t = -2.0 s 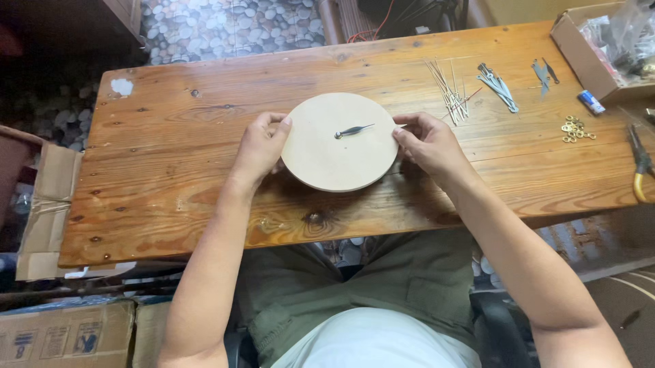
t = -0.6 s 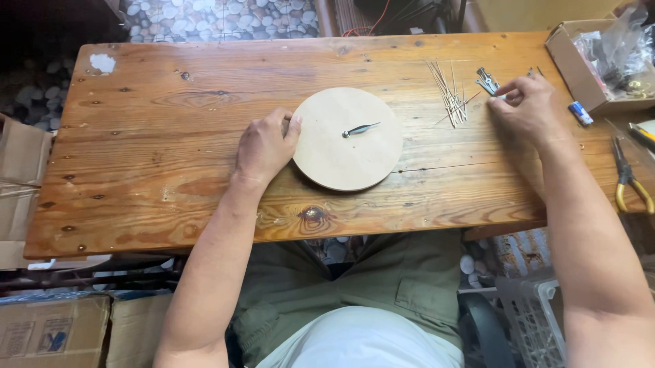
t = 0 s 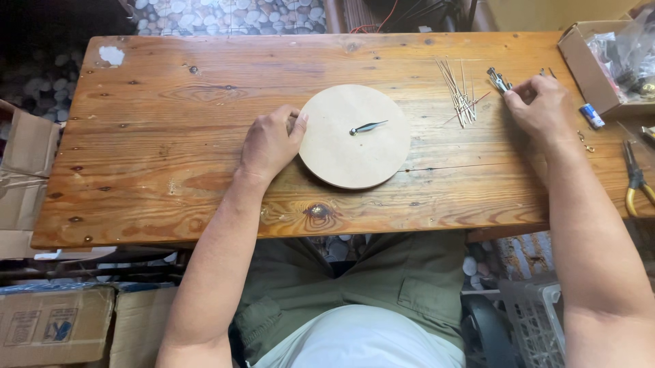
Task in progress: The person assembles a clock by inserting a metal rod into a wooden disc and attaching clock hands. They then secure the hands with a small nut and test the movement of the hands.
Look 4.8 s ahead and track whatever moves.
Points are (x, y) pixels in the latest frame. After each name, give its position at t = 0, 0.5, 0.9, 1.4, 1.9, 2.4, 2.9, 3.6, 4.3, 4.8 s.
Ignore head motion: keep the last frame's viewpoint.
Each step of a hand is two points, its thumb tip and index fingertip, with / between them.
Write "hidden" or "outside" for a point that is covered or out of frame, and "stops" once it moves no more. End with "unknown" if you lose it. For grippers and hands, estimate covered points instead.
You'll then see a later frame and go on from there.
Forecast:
long black clock minute hand: (500, 82) (487, 73) (372, 111) (344, 108) (345, 104) (361, 100) (368, 103) (366, 105) (371, 111) (371, 116)
left hand: (305, 117)/(300, 119) (298, 107)/(297, 106) (348, 103)/(349, 108) (318, 93)/(319, 105) (318, 93)/(322, 108) (334, 102)/(340, 97) (338, 110)/(344, 106) (338, 109)/(343, 106) (347, 115)/(351, 112) (353, 118)/(355, 117)
right hand: (508, 93)/(515, 96) (493, 78)/(494, 84) (381, 117)/(380, 105) (389, 110)/(383, 100) (378, 108)/(372, 109) (389, 105)/(395, 97) (393, 101)/(407, 92) (395, 104)/(403, 105) (370, 109)/(387, 103) (372, 113)/(385, 112)

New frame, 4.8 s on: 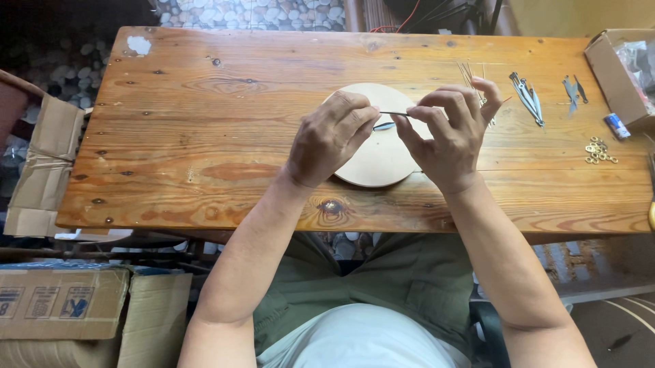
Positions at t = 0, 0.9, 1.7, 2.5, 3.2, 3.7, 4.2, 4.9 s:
long black clock minute hand: (393, 113) (393, 116) (401, 127) (398, 127) (395, 131) (397, 130) (400, 131) (403, 132)
left hand: (375, 115)/(377, 114) (374, 117)/(376, 118) (354, 143)/(353, 121) (361, 135)/(363, 129) (374, 130)/(375, 127) stops
right hand: (394, 111)/(407, 110) (392, 117)/(404, 111) (398, 127)/(392, 125) (398, 130)/(391, 125) (392, 133)/(387, 128) (388, 129)/(387, 125) (391, 122)/(394, 121) (383, 123)/(389, 123)

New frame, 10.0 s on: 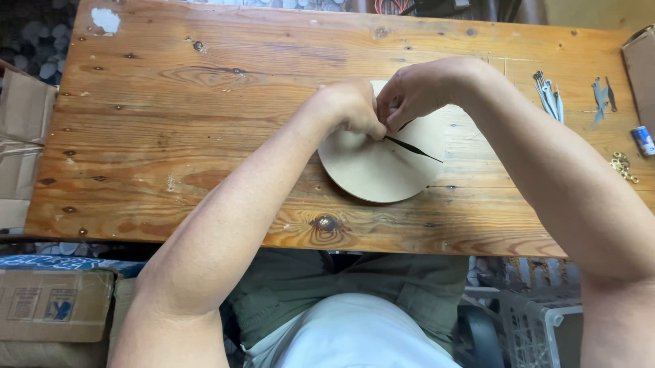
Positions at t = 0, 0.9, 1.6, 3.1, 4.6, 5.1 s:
right hand: (393, 131)/(388, 132) (392, 132)/(389, 131) (393, 131)/(390, 131) (390, 134)/(382, 130) (389, 131)/(386, 132) (401, 121)/(405, 121)

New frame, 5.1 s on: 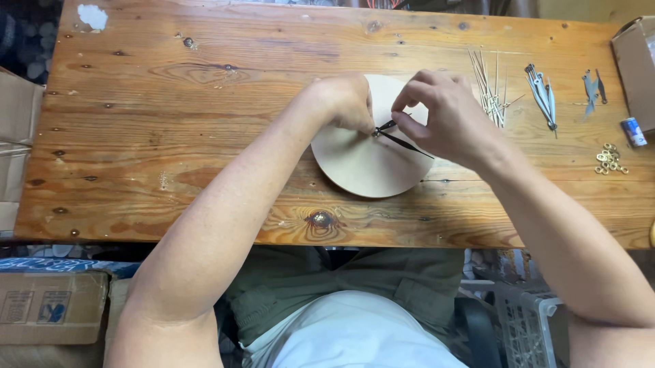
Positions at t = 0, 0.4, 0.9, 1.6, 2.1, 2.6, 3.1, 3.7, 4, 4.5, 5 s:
left hand: (368, 131)/(366, 130) (371, 125)/(369, 125) (372, 126)/(364, 119) (376, 126)/(369, 115) (378, 126)/(372, 116) (377, 130)/(375, 119) (377, 130)/(374, 120) (380, 132)/(371, 122) stops
right hand: (393, 117)/(397, 116) (388, 136)/(390, 133) (386, 140)/(385, 142) (386, 141)/(380, 139) (385, 139)/(379, 138) (399, 134)/(400, 131) (397, 135)/(406, 140) (387, 137)/(399, 127) (388, 133)/(403, 126) (385, 136)/(391, 131) (387, 137)/(387, 133)

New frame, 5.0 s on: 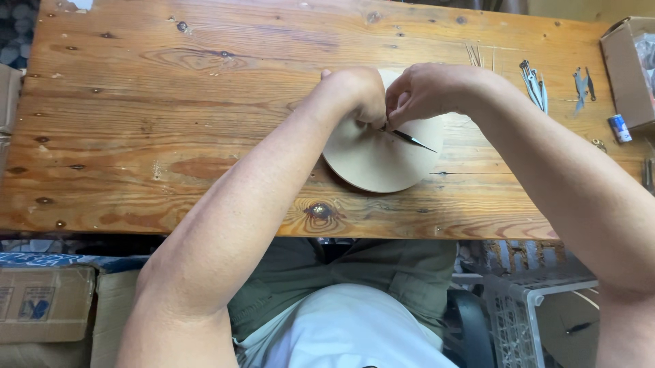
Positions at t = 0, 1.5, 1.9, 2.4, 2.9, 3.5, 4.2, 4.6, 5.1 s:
long black clock minute hand: (409, 138) (392, 149) (388, 152) (387, 151) (385, 153) (384, 153) (383, 153) (391, 149) (391, 149)
left hand: (374, 123)/(368, 115) (372, 121)/(358, 83) (377, 125)/(364, 85) (374, 127)/(365, 79) (372, 128)/(361, 72) (369, 128)/(360, 70) (373, 128)/(360, 69) (364, 124)/(357, 75) (364, 161)/(327, 107)
right hand: (389, 127)/(388, 123) (388, 119)/(394, 121) (384, 126)/(392, 131) (384, 127)/(392, 129) (381, 127)/(388, 129) (381, 127)/(385, 130) (380, 126)/(386, 130) (384, 118)/(390, 126) (445, 121)/(470, 91)

